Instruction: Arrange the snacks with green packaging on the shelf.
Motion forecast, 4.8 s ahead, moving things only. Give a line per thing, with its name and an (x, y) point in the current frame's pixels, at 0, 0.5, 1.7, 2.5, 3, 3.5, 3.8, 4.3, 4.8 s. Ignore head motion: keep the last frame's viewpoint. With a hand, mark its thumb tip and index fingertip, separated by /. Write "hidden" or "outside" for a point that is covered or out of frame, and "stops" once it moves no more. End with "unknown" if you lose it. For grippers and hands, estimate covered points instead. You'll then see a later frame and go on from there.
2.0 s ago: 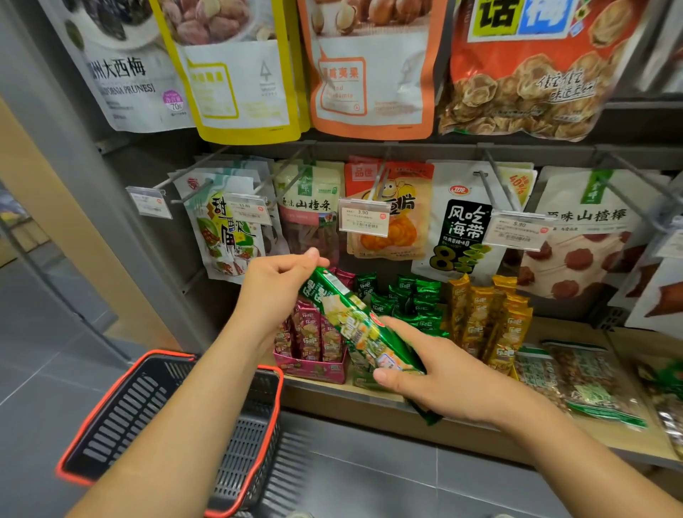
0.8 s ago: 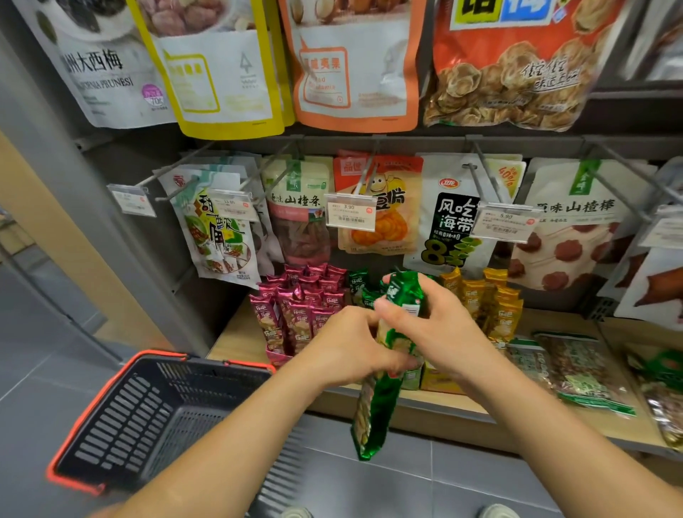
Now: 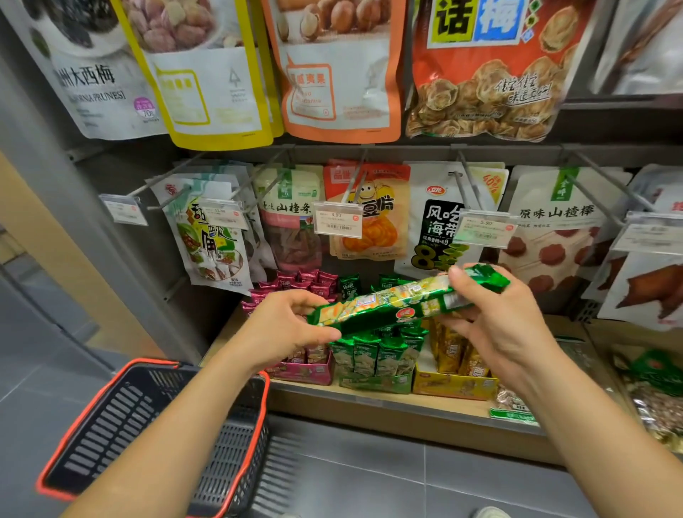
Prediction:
long green snack packet: (406, 302) (383, 306) (372, 299) (347, 313) (343, 322) hidden hidden hidden hidden
long green snack packet: (349, 288) (349, 288) (349, 288) (349, 288) (349, 288) (349, 288) (347, 296) (369, 272) (366, 369)
left hand: (339, 336)/(329, 308) (299, 293)/(301, 287) (344, 339)/(333, 303) (338, 343)/(332, 331) (345, 317)/(341, 304) (348, 330)/(350, 308) (345, 340)/(360, 312) (322, 302)/(340, 301) (385, 319)/(387, 283)
right hand: (447, 274)/(451, 270) (430, 318)/(447, 301) (382, 296)/(387, 269) (347, 301)/(341, 295) (351, 312)/(336, 309) (353, 280)/(351, 264) (349, 283)/(344, 277) (394, 261)/(389, 258) (393, 283)/(398, 252)

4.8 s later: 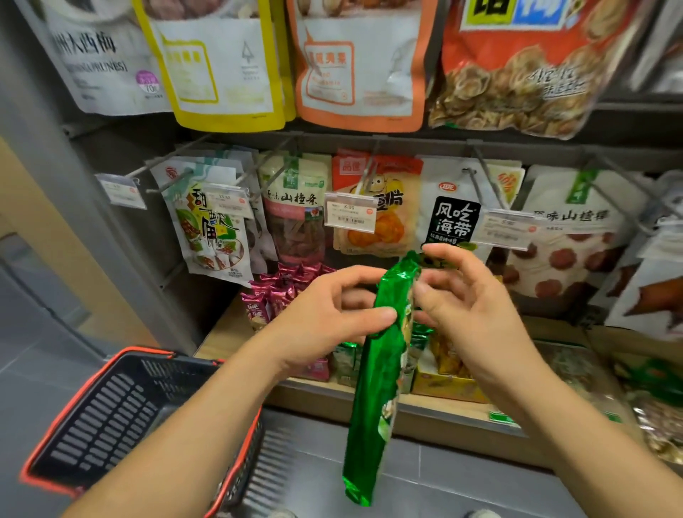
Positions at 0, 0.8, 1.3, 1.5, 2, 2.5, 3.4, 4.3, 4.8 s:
long green snack packet: (381, 374) (411, 342) (394, 332) (392, 329) (369, 332) (376, 325) (423, 317) (398, 314) (382, 304)
left hand: (399, 320)/(400, 281) (344, 276)/(352, 265) (324, 260)/(335, 267) (338, 249)/(344, 262) (310, 249)/(322, 261) (373, 284)/(367, 290) (374, 371)/(370, 341) (303, 324)/(323, 299) (307, 303)/(306, 283)
right hand: (409, 282)/(415, 249) (384, 313)/(385, 340) (367, 346)/(385, 319) (366, 343)/(387, 310) (382, 322)/(372, 349) (392, 308)/(366, 335) (470, 267)/(460, 278) (444, 293)/(459, 304) (435, 304)/(435, 283)

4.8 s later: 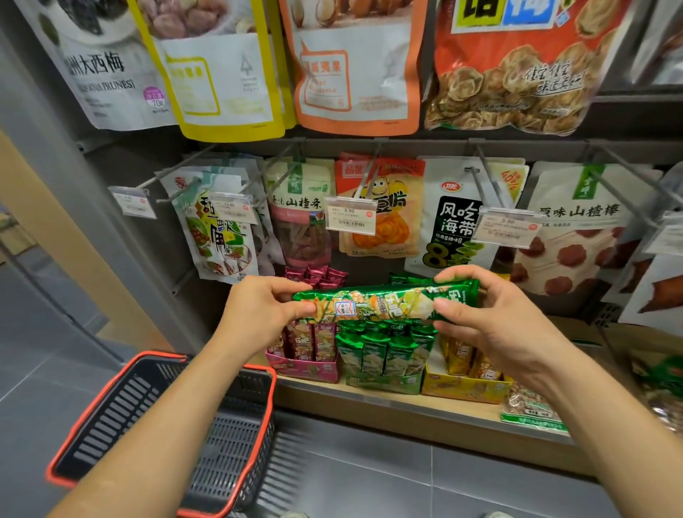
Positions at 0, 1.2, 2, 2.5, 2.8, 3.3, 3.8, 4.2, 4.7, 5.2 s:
long green snack packet: (384, 305) (405, 278) (322, 279) (286, 266) (303, 263) (337, 281) (360, 303) hidden hidden hidden
left hand: (312, 305)/(311, 286) (386, 304)/(377, 263) (322, 283)/(310, 259) (260, 270)/(256, 230) (284, 266)/(277, 227) (328, 277)/(327, 250) (354, 299)/(366, 281) (371, 318)/(365, 310) (346, 348)/(364, 303) (341, 325)/(366, 288)
right hand: (436, 304)/(436, 283) (418, 287)/(436, 270) (349, 305)/(339, 261) (377, 293)/(376, 284) (366, 294)/(366, 290) (405, 318)/(377, 305) (383, 306)/(381, 296) (374, 312)/(378, 300) (413, 351)/(408, 306) (408, 350)/(411, 322)

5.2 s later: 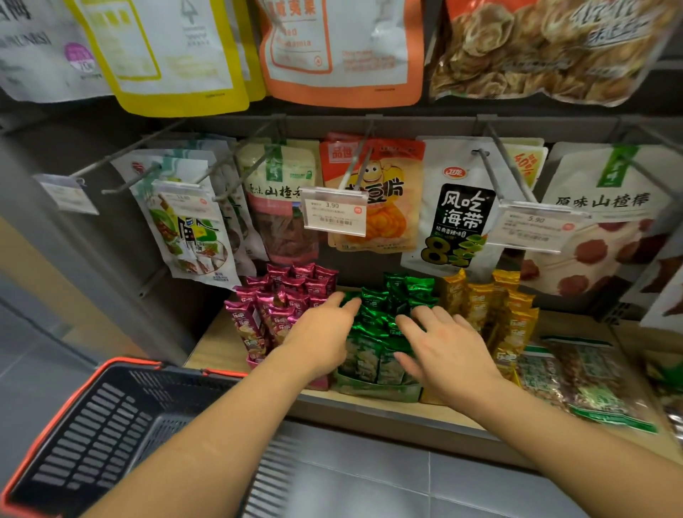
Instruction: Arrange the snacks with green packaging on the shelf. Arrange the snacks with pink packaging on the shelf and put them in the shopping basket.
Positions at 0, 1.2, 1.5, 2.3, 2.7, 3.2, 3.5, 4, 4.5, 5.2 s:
long pink snack packet: hidden (280, 394) (277, 387) (265, 392) (247, 422) (304, 354) (327, 331) (282, 323) (272, 324) (263, 329)
left hand: (328, 334)/(357, 290) (202, 278)/(198, 295) (166, 264)/(169, 283) (230, 296)/(244, 301) (267, 343)/(274, 325) (296, 411)/(291, 385) (257, 431)/(273, 380) (164, 336)/(173, 299) (154, 323)/(176, 311) (134, 311)/(140, 317)
right hand: (404, 363)/(407, 330) (258, 369)/(249, 365) (272, 360)/(251, 405) (258, 354)/(242, 410) (250, 311)/(236, 306) (353, 255)/(337, 275) (390, 256)/(375, 269) (334, 320)/(346, 288) (325, 356)/(332, 305) (321, 358)/(332, 325)

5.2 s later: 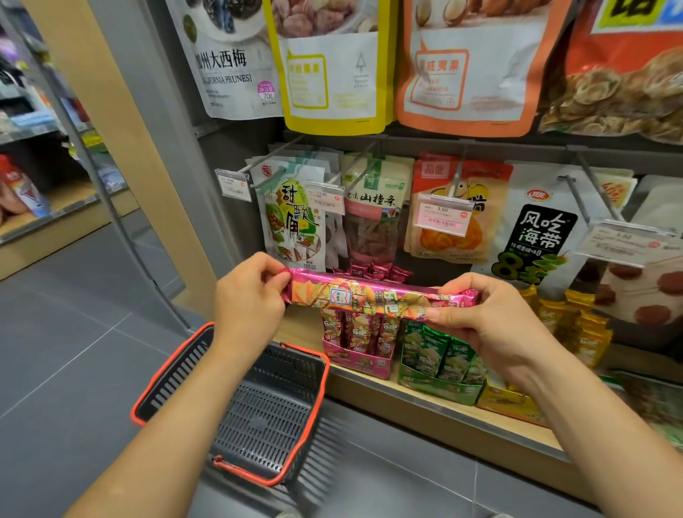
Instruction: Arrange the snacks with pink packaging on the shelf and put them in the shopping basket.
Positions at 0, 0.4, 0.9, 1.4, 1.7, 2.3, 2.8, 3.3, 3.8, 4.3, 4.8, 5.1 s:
long pink snack packet: (379, 297) (385, 302) (394, 313) (380, 339) (382, 343) (344, 315) (351, 296) (380, 316) (387, 338) (390, 337) hidden hidden
long pink snack packet: hidden hidden hidden hidden hidden hidden hidden hidden hidden (391, 287) (413, 284) (391, 384)
left hand: (281, 272)/(287, 277) (321, 295)/(330, 283) (331, 319)/(337, 310) (371, 334)/(366, 330) (374, 299)/(360, 269) (305, 264)/(317, 272) (326, 265)/(332, 262) (376, 308)/(389, 285) (370, 326)/(387, 315) (371, 336)/(391, 304) (349, 290)/(370, 293) (403, 298)/(407, 300)
right hand: (427, 323)/(438, 299) (438, 295)/(436, 286) (439, 279)/(441, 280) (389, 323)/(401, 278) (368, 369)/(368, 293) (374, 343)/(374, 361) (412, 345)/(410, 316) (428, 284)/(417, 275) (393, 299)/(399, 294) (392, 284)/(396, 270) (422, 280)/(415, 252) (403, 316)/(409, 305)

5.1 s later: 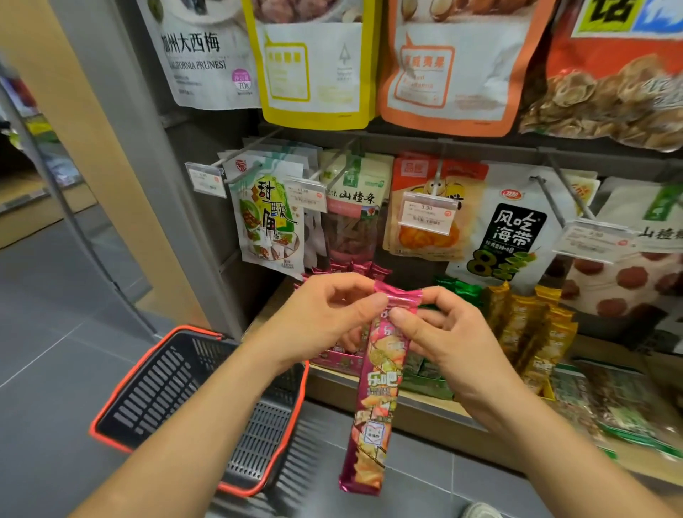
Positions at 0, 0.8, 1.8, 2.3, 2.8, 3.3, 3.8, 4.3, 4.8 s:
long pink snack packet: (380, 387) (400, 396) (388, 360) (346, 313) (334, 307) (354, 328) (386, 330) (401, 308) (448, 307)
left hand: (392, 298)/(395, 300) (388, 297)/(386, 299) (383, 291)/(382, 294) (327, 248)/(315, 249) (305, 251)/(308, 252) (360, 320)/(369, 333) (355, 342)/(363, 353) (326, 306)/(331, 312) (342, 329)/(361, 318)
right hand: (392, 317)/(395, 305) (376, 312)/(355, 326) (388, 304)/(370, 286) (360, 348)/(348, 344) (364, 379)/(366, 341) (353, 390)/(367, 360) (420, 296)/(427, 285) (452, 278)/(448, 272) (471, 285)/(475, 260)

